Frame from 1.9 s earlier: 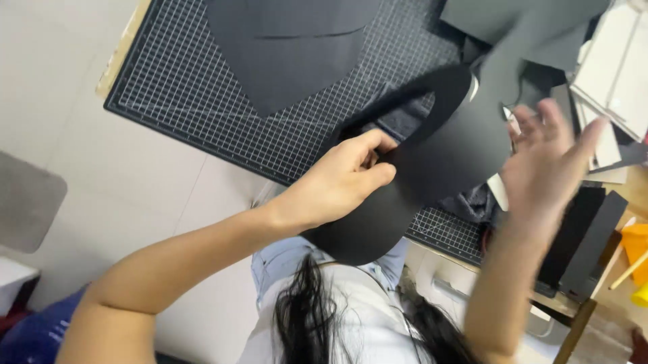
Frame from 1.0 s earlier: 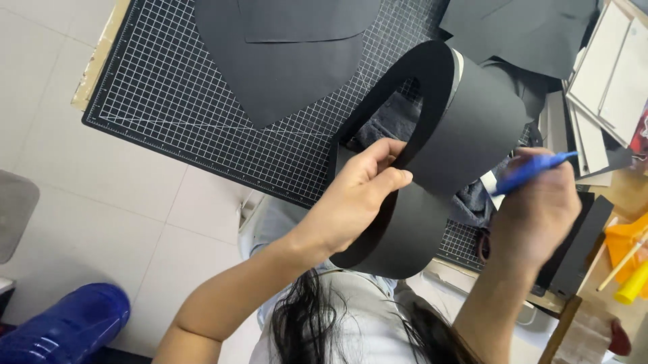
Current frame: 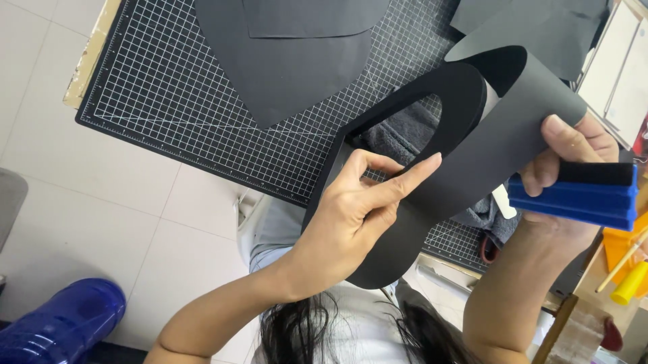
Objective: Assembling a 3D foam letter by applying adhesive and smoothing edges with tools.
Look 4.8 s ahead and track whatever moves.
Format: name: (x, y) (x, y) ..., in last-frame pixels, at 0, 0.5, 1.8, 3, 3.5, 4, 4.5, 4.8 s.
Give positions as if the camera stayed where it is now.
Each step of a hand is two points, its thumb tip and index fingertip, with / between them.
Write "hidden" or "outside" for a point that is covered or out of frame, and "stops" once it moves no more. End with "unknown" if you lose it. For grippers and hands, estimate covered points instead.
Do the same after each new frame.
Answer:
black heart-shaped frame with paper wrap: (410, 174) (409, 172) (407, 166) (427, 170) (436, 166) (435, 170) (435, 168) (421, 172)
blue squeegee with black felt edge: (574, 194) (574, 186) (449, 174) (440, 215) (450, 218) (502, 184) (506, 186) (503, 190)
left hand: (391, 202)/(430, 163) (387, 202)/(428, 162) (390, 187)/(403, 120) (401, 198)/(394, 137) (417, 202)/(403, 142) (424, 210)/(437, 168) (436, 197)/(444, 172) (443, 193)/(446, 184)
right hand: (548, 118)/(540, 119) (547, 108)/(537, 114) (453, 176)/(483, 167) (448, 211)/(459, 214) (464, 214)/(466, 226) (494, 188)/(525, 200) (506, 186)/(545, 195) (496, 189)/(538, 193)

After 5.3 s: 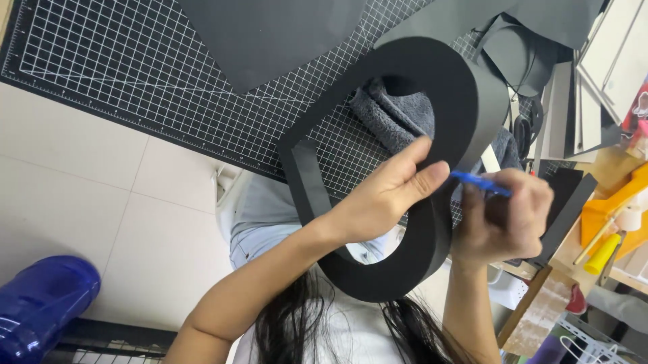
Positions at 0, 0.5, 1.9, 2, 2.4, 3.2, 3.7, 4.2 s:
black heart-shaped frame with paper wrap: (400, 167) (403, 168) (424, 175) (429, 174) (432, 185) (439, 184) (461, 187) (471, 193)
blue squeegee with black felt edge: (482, 183) (485, 183) (473, 224) (478, 224) (508, 230) (492, 237) (494, 271) (517, 257)
left hand: (447, 167)/(437, 171) (442, 167)/(459, 137) (460, 170)/(477, 149) (460, 173)/(468, 157) (449, 177)/(472, 147) (455, 189)/(478, 154) (476, 200)/(500, 188) (482, 207)/(500, 171)
right hand: (475, 179)/(521, 185) (481, 182)/(527, 192) (482, 219)/(497, 239) (486, 228)/(498, 243) (525, 247)/(521, 251) (511, 252)/(500, 253) (518, 291)/(503, 289) (546, 287)/(509, 276)

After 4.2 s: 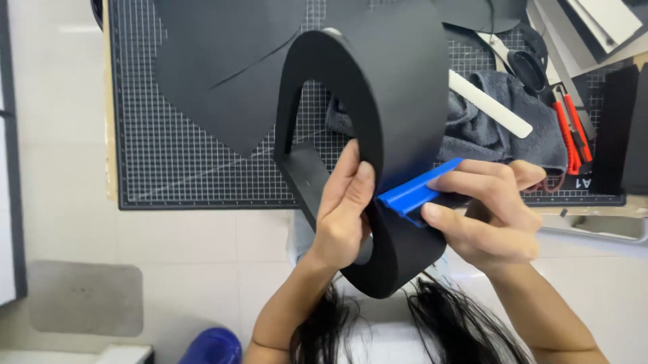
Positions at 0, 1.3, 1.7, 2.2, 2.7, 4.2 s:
black heart-shaped frame with paper wrap: (364, 157) (383, 165) (380, 169) (378, 145) (378, 132) (365, 85)
blue squeegee with black felt edge: (421, 191) (427, 181) (435, 161) (425, 179) (419, 158) (544, 116)
left hand: (366, 164)/(390, 128) (378, 168)/(397, 130) (375, 169)/(379, 136) (373, 144)/(387, 105) (371, 125)/(387, 89) (356, 88)/(361, 49)
right hand: (453, 206)/(426, 210) (459, 177)/(441, 174) (465, 163)/(450, 160) (445, 182)/(428, 181) (458, 154)/(428, 149) (428, 202)/(482, 136)

